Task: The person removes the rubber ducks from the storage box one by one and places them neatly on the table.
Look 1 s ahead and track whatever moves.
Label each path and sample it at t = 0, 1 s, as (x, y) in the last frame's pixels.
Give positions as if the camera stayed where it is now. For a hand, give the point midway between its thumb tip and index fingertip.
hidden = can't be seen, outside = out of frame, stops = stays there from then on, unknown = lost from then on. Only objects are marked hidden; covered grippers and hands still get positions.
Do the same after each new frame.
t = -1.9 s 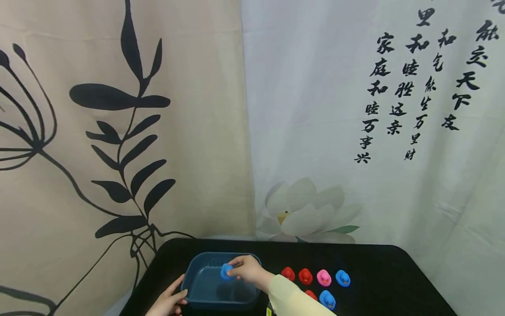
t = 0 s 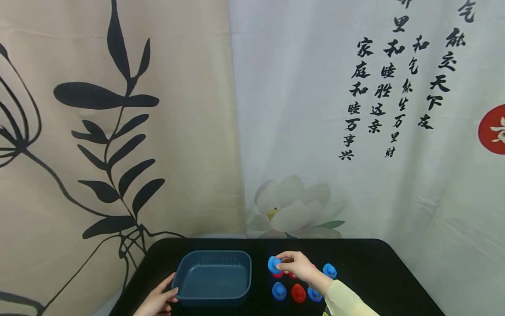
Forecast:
blue rubber duck: (275, 264) (325, 279)
right hand: (272, 261) (321, 277)

